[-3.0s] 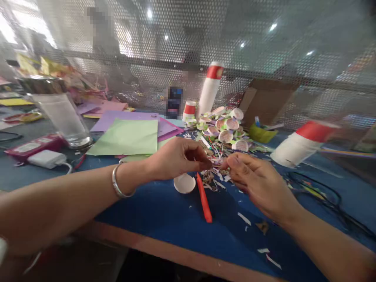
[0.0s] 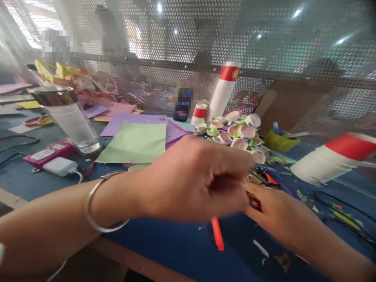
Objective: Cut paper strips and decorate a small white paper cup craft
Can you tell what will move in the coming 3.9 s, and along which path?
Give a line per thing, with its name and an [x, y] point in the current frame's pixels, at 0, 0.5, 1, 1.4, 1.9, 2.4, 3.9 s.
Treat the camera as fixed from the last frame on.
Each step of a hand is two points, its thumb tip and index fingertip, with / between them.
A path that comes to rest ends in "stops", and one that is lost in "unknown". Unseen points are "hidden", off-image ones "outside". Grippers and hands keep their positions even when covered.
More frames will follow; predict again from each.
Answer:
scissors with dark red handles: [254, 201] [242, 198] [239, 199] [243, 198] [244, 199] [246, 201] [242, 196]
left hand: [213, 178]/[196, 185] [190, 153]/[192, 153] [199, 142]/[198, 139] [190, 140]/[186, 145] [231, 205]/[235, 219] [222, 162]/[199, 169] [193, 203]/[194, 193]
right hand: [231, 196]/[246, 206] [234, 201]/[238, 200] [234, 201]/[236, 200] [240, 194]/[246, 198] [249, 202]/[240, 197] [259, 197]/[257, 207] [233, 193]/[238, 205]

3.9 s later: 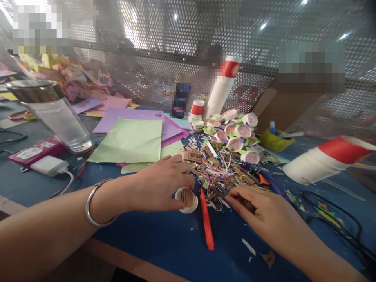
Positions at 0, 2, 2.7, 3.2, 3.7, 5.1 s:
purple paper sheet: [169, 129] [164, 131] [164, 111] [167, 97] [178, 129] [215, 173]
light green paper sheet: [130, 141] [120, 136] [148, 128] [173, 121] hidden [161, 147]
scissors with dark red handles: [235, 198] hidden [244, 212] stops
left hand: [187, 204]/[188, 195] [160, 142]/[159, 134] [147, 112]/[150, 112] [143, 102]/[145, 103] [161, 119]/[164, 121] [167, 138]/[173, 121]
right hand: [227, 195]/[231, 206] [227, 224]/[225, 230] [230, 218]/[227, 222] [231, 208]/[227, 213] [234, 200]/[229, 202] [277, 199]/[264, 188]

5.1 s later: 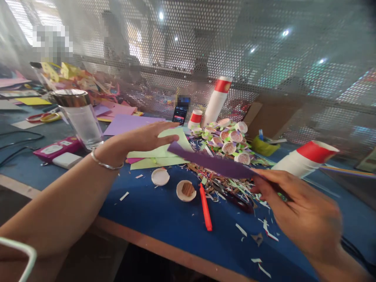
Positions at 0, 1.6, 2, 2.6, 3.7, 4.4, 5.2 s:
purple paper sheet: [213, 163] [221, 231] [202, 212] hidden [199, 224] [201, 215] [200, 216]
left hand: [173, 138]/[178, 125] [199, 258]/[219, 256] [178, 221]/[182, 211] unknown

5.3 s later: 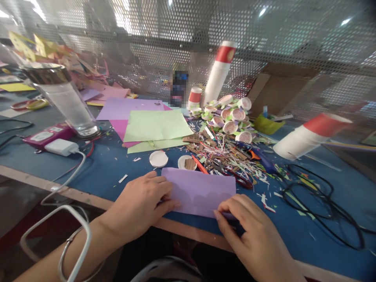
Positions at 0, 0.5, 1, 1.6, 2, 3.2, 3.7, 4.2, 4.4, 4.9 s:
left hand: [177, 201]/[164, 206] [168, 198]/[190, 200] [187, 226]/[197, 213] [196, 235]/[210, 211] [201, 235]/[209, 209] [133, 218]/[159, 202] [201, 256]/[208, 215] [192, 246]/[209, 216] [191, 249]/[209, 217] [190, 236]/[212, 193]
right hand: [219, 209]/[221, 221] [219, 209]/[223, 221] [223, 210]/[227, 222] [223, 211]/[229, 220] [226, 212]/[233, 214] [230, 243]/[225, 219] [226, 240]/[222, 218] [241, 232]/[235, 215] [239, 218]/[236, 203] [245, 213]/[244, 216]

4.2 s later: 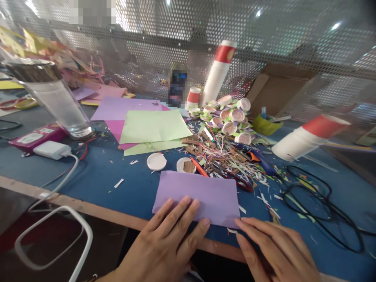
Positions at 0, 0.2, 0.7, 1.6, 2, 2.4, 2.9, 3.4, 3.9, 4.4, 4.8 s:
purple paper sheet: [197, 198] [197, 197] [204, 196] [199, 131] [197, 128] [208, 129] [209, 132] [203, 133] [178, 121] [179, 121] [183, 123]
scissors with dark red handles: [242, 184] [242, 184] [242, 184] [243, 174] [252, 144] [236, 135] [236, 138] [229, 140] [221, 144] [220, 147] [223, 148]
left hand: [192, 254]/[210, 222] [192, 257]/[210, 224] [191, 245]/[214, 200] [199, 131]/[184, 105] [197, 131]/[191, 115] [211, 131]/[205, 120] [221, 126]/[223, 128] [218, 137]/[215, 138] [184, 119]/[185, 115] [186, 120]/[186, 118] [192, 123]/[191, 123]
right hand: [243, 239]/[237, 221] [241, 225]/[238, 209] [248, 220]/[246, 223] [234, 173]/[237, 179] [251, 149]/[257, 144] [222, 137]/[225, 133] [221, 145]/[225, 140] [218, 148]/[223, 143] [223, 145]/[217, 158] [222, 145]/[217, 161] [224, 144]/[219, 161]

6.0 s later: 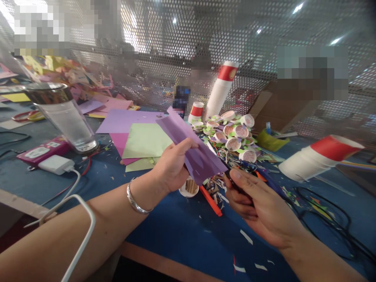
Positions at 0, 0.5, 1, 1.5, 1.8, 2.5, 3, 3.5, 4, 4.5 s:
purple paper sheet: [191, 145] [194, 149] [195, 150] [196, 150] [195, 150] [195, 147] [193, 142] [183, 145] [188, 148] [191, 146]
scissors with dark red handles: [230, 177] [233, 179] [234, 181] [235, 182] [234, 182] [236, 182] [235, 182] [236, 179] [238, 177] [239, 178]
left hand: [199, 145]/[198, 145] [202, 146]/[202, 148] [203, 146]/[200, 148] [205, 148]/[199, 149] [204, 147]/[197, 148] [208, 148]/[200, 153] [213, 145]/[207, 145] [194, 135]/[193, 139] [203, 141]/[198, 144] [212, 145]/[204, 148]
right hand: [232, 170]/[231, 189] [232, 170]/[231, 189] [234, 170]/[232, 189] [233, 170]/[230, 189] [234, 171]/[230, 190] [235, 170]/[231, 192] [233, 172]/[230, 192] [222, 180]/[228, 182] [225, 178]/[231, 177] [229, 177]/[232, 174]

